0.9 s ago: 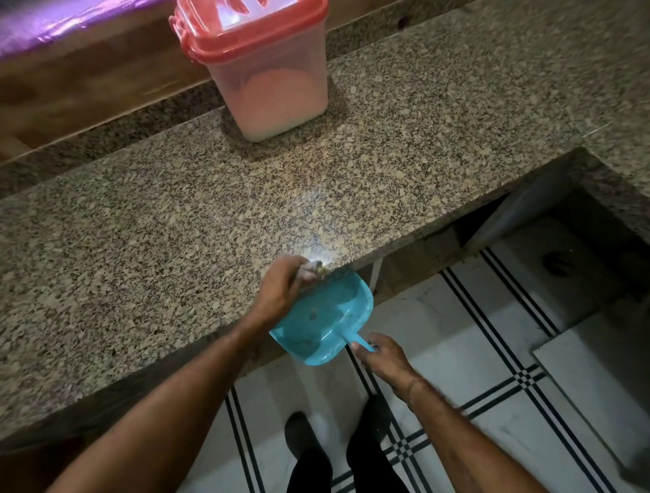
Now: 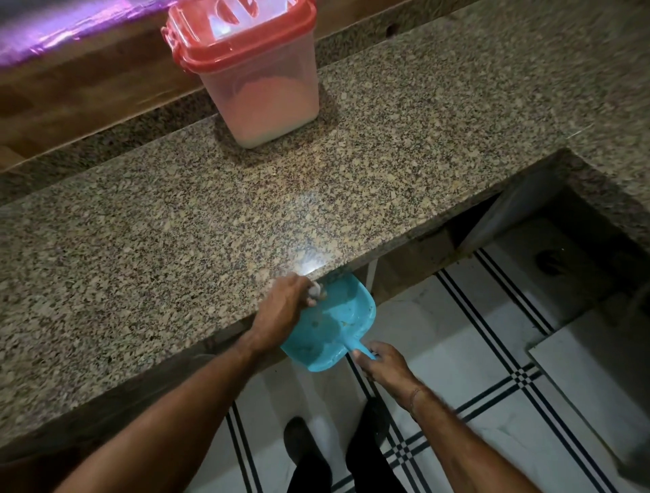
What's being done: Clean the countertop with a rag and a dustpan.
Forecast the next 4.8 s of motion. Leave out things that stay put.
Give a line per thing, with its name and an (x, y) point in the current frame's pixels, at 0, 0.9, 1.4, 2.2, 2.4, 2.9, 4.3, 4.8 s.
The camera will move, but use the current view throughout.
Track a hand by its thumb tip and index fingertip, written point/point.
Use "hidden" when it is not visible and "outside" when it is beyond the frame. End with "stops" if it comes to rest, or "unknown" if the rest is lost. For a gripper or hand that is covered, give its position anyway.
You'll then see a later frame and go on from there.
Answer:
blue plastic dustpan: (330, 323) (321, 334) (307, 337) outside outside outside outside outside
crumpled beige rag: (313, 291) (290, 280) (284, 288) outside outside outside outside outside
left hand: (313, 294)/(310, 297) (292, 281)/(285, 282) (283, 298)/(279, 298) outside outside outside outside outside
right hand: (353, 350)/(361, 360) (353, 365)/(359, 373) (328, 366)/(332, 374) outside outside outside outside outside

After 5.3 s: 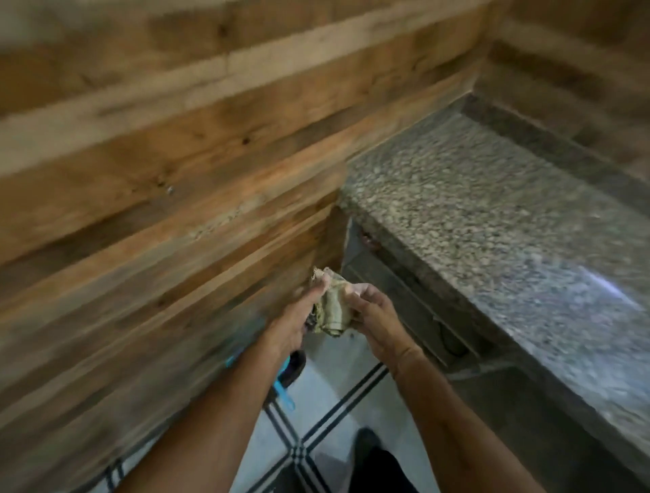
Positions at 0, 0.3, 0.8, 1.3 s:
crumpled beige rag: (331, 303) (428, 249) (447, 229) (425, 229)
left hand: (332, 275)/(333, 284) (424, 228)/(423, 244) (439, 226)/(447, 217) (413, 237)/(424, 219)
right hand: (342, 291)/(345, 294) (450, 231)/(453, 237) (459, 228)/(461, 220) (434, 237)/(442, 228)

